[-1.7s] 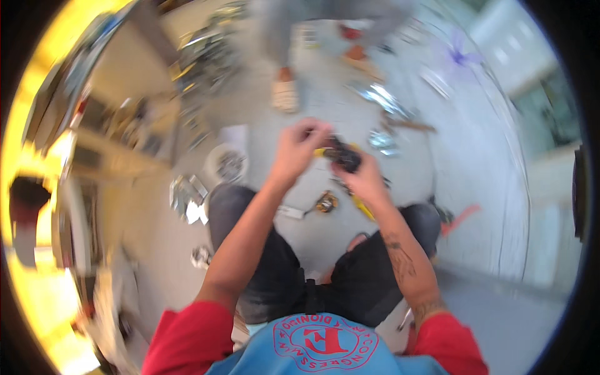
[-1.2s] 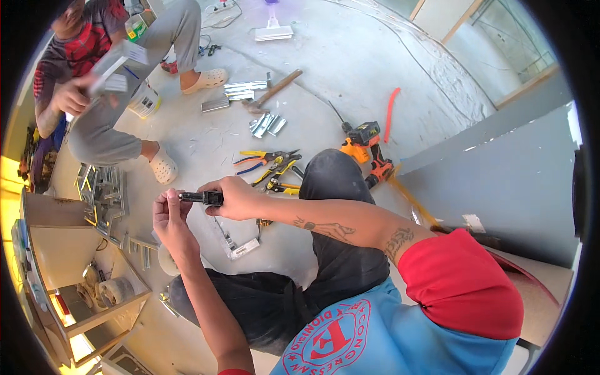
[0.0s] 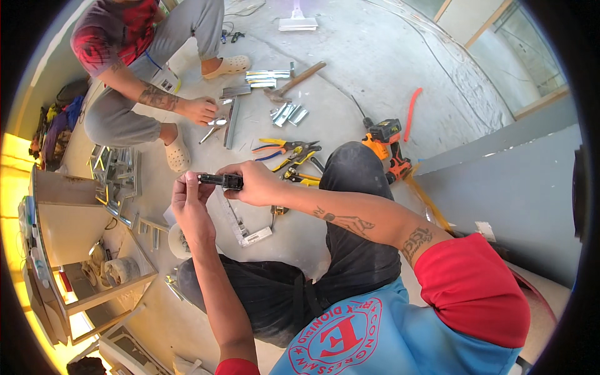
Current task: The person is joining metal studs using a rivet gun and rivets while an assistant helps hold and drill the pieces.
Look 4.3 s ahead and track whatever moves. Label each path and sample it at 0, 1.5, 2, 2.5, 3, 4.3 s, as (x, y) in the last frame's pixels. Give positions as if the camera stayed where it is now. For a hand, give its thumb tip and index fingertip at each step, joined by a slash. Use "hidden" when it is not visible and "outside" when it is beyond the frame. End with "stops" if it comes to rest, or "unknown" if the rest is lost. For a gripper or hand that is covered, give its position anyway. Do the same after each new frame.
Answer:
black rivet gun with yellow handles: (230, 181) (231, 181) (231, 181) (231, 181) (230, 182) (256, 143)
left hand: (189, 172)/(197, 174) (192, 172)/(199, 173) (193, 172)/(198, 174) (193, 172)/(198, 174) (193, 172)/(198, 173) (232, 168)/(224, 167)
right hand: (229, 194)/(221, 175) (230, 194)/(222, 175) (230, 194)/(221, 176) (230, 194)/(222, 175) (230, 194)/(221, 176) (240, 135)/(237, 137)

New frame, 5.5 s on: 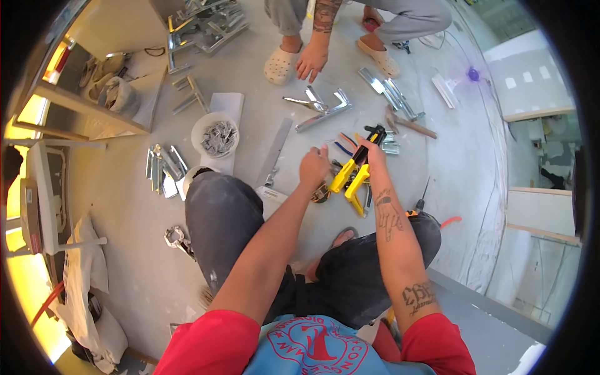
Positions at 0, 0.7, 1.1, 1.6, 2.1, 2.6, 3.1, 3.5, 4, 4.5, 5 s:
black rivet gun with yellow handles: (364, 152) (380, 137) (405, 128) (413, 122) (409, 114) (372, 142) (376, 146) (365, 136) (332, 138) (327, 139) (362, 152)
left hand: (325, 143)/(318, 151) (351, 125)/(350, 124) (338, 113)/(337, 113) (350, 125)/(350, 122) (342, 87)/(337, 86) (337, 62)/(339, 63) (365, 75)/(363, 74) (356, 81)/(354, 96) (321, 155)/(310, 154) (311, 151)/(302, 151) (323, 132)/(322, 127)
right hand: (354, 136)/(354, 141) (369, 135)/(372, 136) (406, 122)/(401, 119) (415, 117)/(412, 113) (413, 109)/(407, 100) (390, 146)/(358, 126) (396, 152)/(361, 127) (376, 141)/(354, 117) (333, 132)/(329, 129) (334, 133)/(326, 131) (374, 155)/(362, 140)

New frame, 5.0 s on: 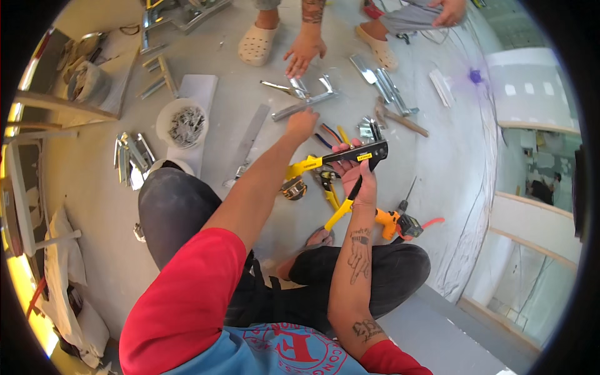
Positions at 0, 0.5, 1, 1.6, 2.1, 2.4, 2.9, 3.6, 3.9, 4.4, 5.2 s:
black rivet gun with yellow handles: (354, 155) (400, 184) (389, 207) (392, 207) (395, 208) (410, 203) (429, 185) (319, 127) (317, 125) stops
small silver blind rivet: hidden hidden (439, 133) (442, 124) (440, 129) (451, 143) (469, 148) hidden hidden hidden hidden
left hand: (314, 123)/(313, 118) (332, 91)/(334, 80) (445, 130)/(437, 115) (445, 128)/(443, 113) (447, 137)/(442, 117) (462, 174)/(452, 118) (387, 239)/(388, 160) (326, 168)/(300, 141) (324, 166)/(299, 138) (323, 164)/(300, 138) (324, 157)/(315, 158)
right hand: (368, 161)/(357, 140) (421, 201)/(386, 165) (415, 227)/(373, 176) (420, 228)/(380, 180) (424, 229)/(383, 178) (436, 228)/(408, 175) (453, 187)/(433, 163) (315, 109)/(315, 117) (312, 109)/(313, 117) (312, 107)/(314, 116) (301, 117)/(307, 125)

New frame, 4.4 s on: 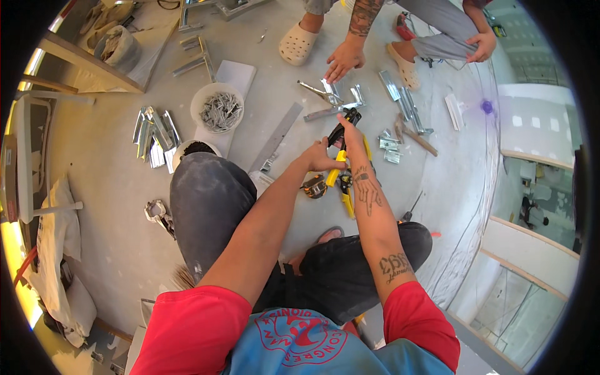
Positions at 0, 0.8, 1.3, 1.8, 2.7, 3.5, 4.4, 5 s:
left hand: (344, 166)/(322, 139) (346, 161)/(334, 160) (323, 143)/(325, 155) (323, 143)/(319, 157) (337, 166)/(330, 164) (319, 149)/(311, 159) (340, 162)/(326, 164) (330, 159)/(324, 161)
right hand: (338, 112)/(339, 121) (327, 120)/(331, 128) (320, 118)/(322, 129) (346, 98)/(342, 115) (326, 123)/(327, 128) (335, 111)/(333, 126) (320, 119)/(322, 128) (321, 121)/(326, 135)

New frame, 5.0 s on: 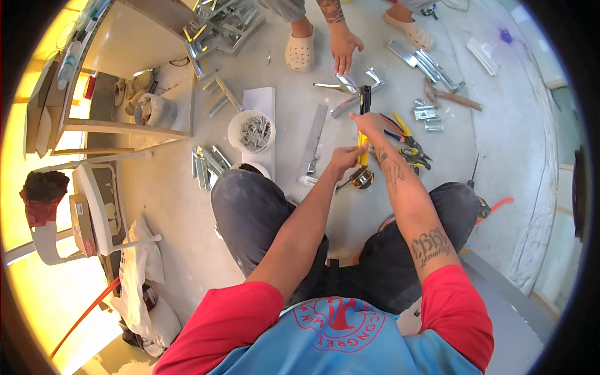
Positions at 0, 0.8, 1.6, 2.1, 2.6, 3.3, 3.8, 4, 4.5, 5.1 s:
black rivet gun with yellow handles: (365, 109) (352, 105) (361, 113) (363, 107) (357, 109) (452, 106) (393, 133) (394, 132) (394, 121) (557, 151)
left hand: (368, 146)/(365, 150) (349, 140)/(344, 147) (366, 142)/(365, 151) (367, 146)/(364, 148) (361, 146)/(356, 144) (436, 144)/(437, 161) (388, 161)/(372, 161) (393, 160)/(382, 163) (392, 158)/(375, 153) (243, 110)/(240, 111)
right hand: (351, 113)/(362, 125) (368, 63)/(362, 77) (350, 113)/(354, 119) (348, 110)/(352, 118) (346, 107)/(351, 125) (434, 98)/(432, 113) (411, 125)/(410, 134) (406, 120)/(410, 128) (414, 111)/(414, 124) (534, 141)/(517, 123)

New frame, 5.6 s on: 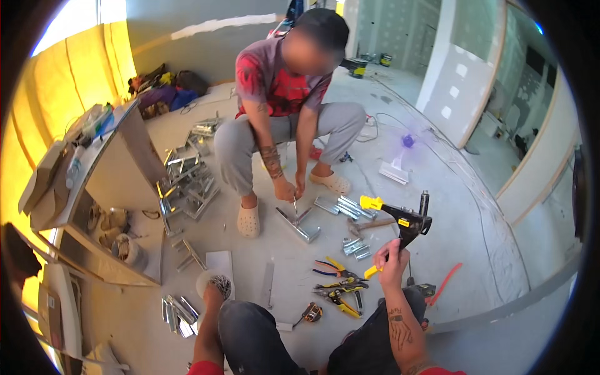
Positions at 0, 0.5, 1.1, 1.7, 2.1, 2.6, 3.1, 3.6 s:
black rivet gun with yellow handles: (405, 220) (377, 239) (352, 248) (329, 262) (336, 269) stops
left hand: (219, 286)/(216, 283) (212, 263)/(211, 262) (275, 224)/(281, 225) (304, 238)/(306, 243) (307, 232)/(312, 238) (314, 232)/(319, 237) (320, 243)/(318, 244) (325, 246)/(324, 245)
right hand: (396, 236)/(385, 250) (369, 244)/(370, 242) (345, 247)/(344, 268) (321, 266)/(323, 273) (333, 273)/(333, 279) (326, 272)/(330, 279) (321, 273)/(326, 283) (324, 272)/(326, 283)

